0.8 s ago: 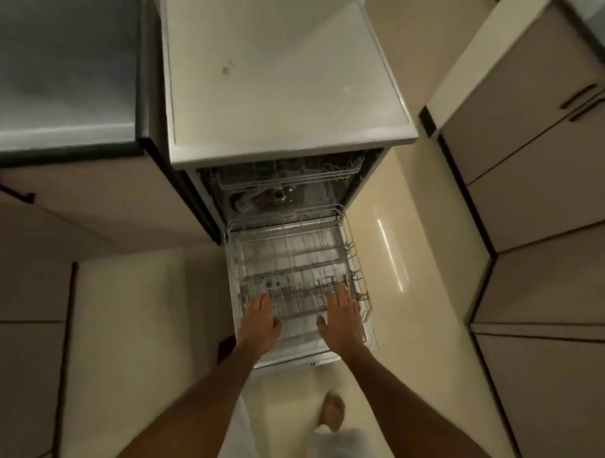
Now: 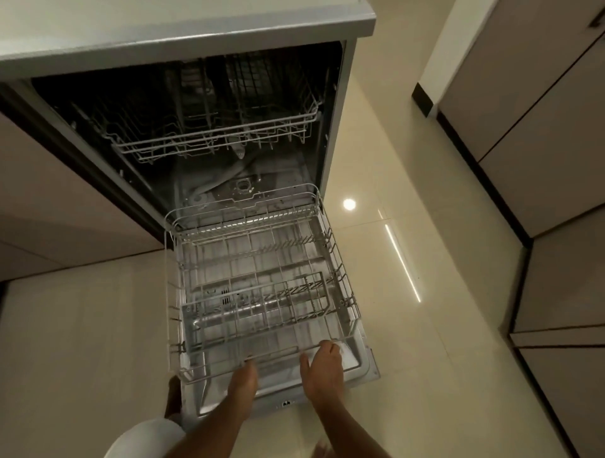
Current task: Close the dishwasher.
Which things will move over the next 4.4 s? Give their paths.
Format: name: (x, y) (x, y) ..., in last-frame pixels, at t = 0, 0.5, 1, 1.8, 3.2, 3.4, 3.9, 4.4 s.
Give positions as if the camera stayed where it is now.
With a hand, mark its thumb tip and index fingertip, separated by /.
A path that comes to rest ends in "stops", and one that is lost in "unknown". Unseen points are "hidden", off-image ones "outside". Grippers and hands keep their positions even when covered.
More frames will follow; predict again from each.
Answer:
lower wire dishwasher rack: (260, 283) (256, 269) (249, 243) (239, 192) (240, 182) stops
left hand: (251, 356)/(251, 374) (252, 360)/(254, 355) (208, 295)/(229, 299) (188, 218)/(211, 229) (225, 285)/(213, 257) (224, 316)/(205, 283) (227, 410)/(199, 372) outside/(237, 437)
right hand: (303, 350)/(320, 343) (297, 333)/(318, 322) (280, 295)/(304, 292) (260, 220)/(265, 216) (244, 260)/(255, 231) (245, 285)/(257, 253) (256, 372)/(273, 325) (281, 442)/(291, 392)

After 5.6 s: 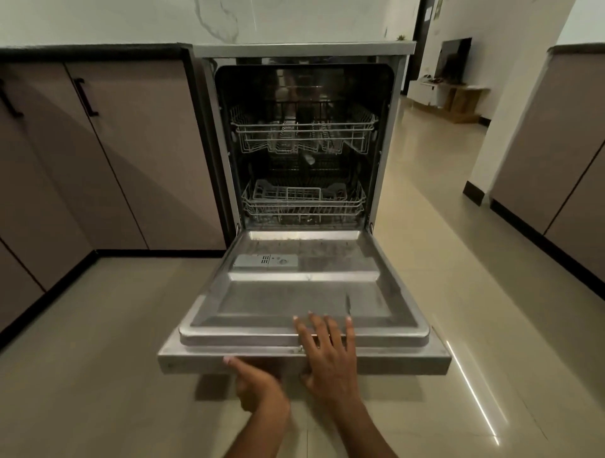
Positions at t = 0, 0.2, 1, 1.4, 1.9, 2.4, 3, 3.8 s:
silver dishwasher door: (304, 291) (304, 261) (302, 197) (304, 189) (302, 180) (305, 166) (307, 159) (302, 153)
left hand: (219, 360)/(258, 369) (234, 293)/(242, 309) (267, 110)/(253, 71) (268, 88)/(254, 56) (271, 72)/(257, 40) (273, 55)/(261, 24) (287, 53)/(274, 40) (286, 49)/(277, 36)
right hand: (302, 386)/(300, 322) (300, 316)/(308, 261) (290, 109)/(306, 86) (298, 88)/(315, 61) (299, 72)/(314, 48) (298, 58)/(312, 32) (292, 54)/(310, 33) (296, 50)/(308, 45)

